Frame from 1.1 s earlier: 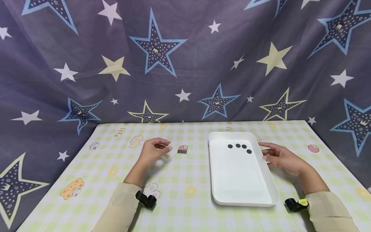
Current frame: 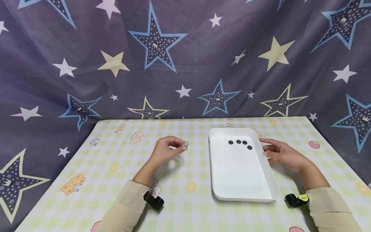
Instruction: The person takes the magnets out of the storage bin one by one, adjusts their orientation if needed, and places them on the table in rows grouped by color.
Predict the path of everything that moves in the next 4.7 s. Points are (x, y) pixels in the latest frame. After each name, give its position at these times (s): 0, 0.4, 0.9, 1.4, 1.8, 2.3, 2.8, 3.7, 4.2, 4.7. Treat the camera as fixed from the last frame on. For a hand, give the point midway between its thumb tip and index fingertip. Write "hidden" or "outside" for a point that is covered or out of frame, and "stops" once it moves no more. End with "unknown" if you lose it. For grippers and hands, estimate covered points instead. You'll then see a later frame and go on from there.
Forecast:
left hand: (181, 146) (186, 145) (195, 145) (204, 142) (211, 140) (220, 138) (225, 135) (229, 139) (228, 140) (227, 143)

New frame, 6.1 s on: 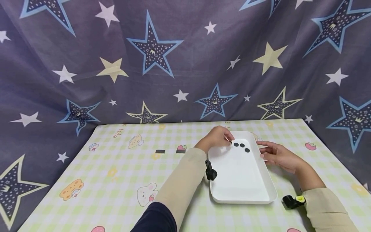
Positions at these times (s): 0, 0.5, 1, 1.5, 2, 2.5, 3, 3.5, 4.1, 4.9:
round black magnet: (231, 142) (226, 141) (220, 141) (216, 141) (210, 143) (203, 146) (194, 151) (189, 157) (187, 163) (186, 166)
left hand: (226, 142) (222, 140) (217, 141) (213, 140) (208, 143) (200, 146) (192, 151) (186, 157) (184, 163) (182, 158)

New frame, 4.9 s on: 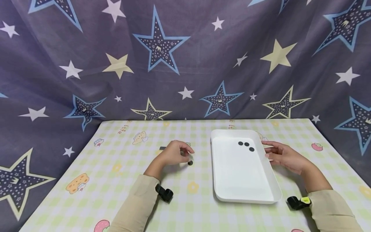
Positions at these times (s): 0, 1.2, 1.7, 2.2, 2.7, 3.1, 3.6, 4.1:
left hand: (186, 156) (201, 151) (210, 147) (220, 144) (228, 141) (232, 142) (234, 141) (235, 140)

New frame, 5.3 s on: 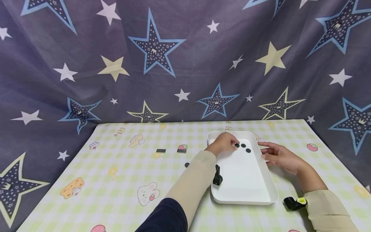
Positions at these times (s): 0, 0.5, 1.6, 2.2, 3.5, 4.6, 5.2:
round black magnet: (237, 145) (237, 146) (238, 140) (233, 138) (217, 141) (203, 145) (196, 150)
left hand: (233, 145) (233, 146) (234, 141) (229, 139) (214, 142) (201, 146) (193, 150)

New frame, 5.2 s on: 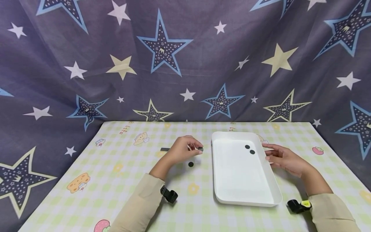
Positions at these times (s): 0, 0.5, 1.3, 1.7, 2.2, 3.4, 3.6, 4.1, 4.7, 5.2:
round black magnet: (201, 150) (194, 151) (186, 155) (182, 161) (180, 162) stops
left hand: (198, 150) (191, 152) (183, 155) (179, 162) (177, 163) (180, 155) (181, 155) (187, 152) (197, 153) (206, 150)

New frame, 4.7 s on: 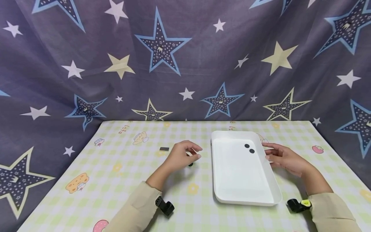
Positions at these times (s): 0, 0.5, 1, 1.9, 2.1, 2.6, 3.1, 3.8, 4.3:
left hand: (196, 153) (205, 150) (213, 147) (226, 143) (228, 143) (233, 142) (239, 143) (242, 148) (242, 149)

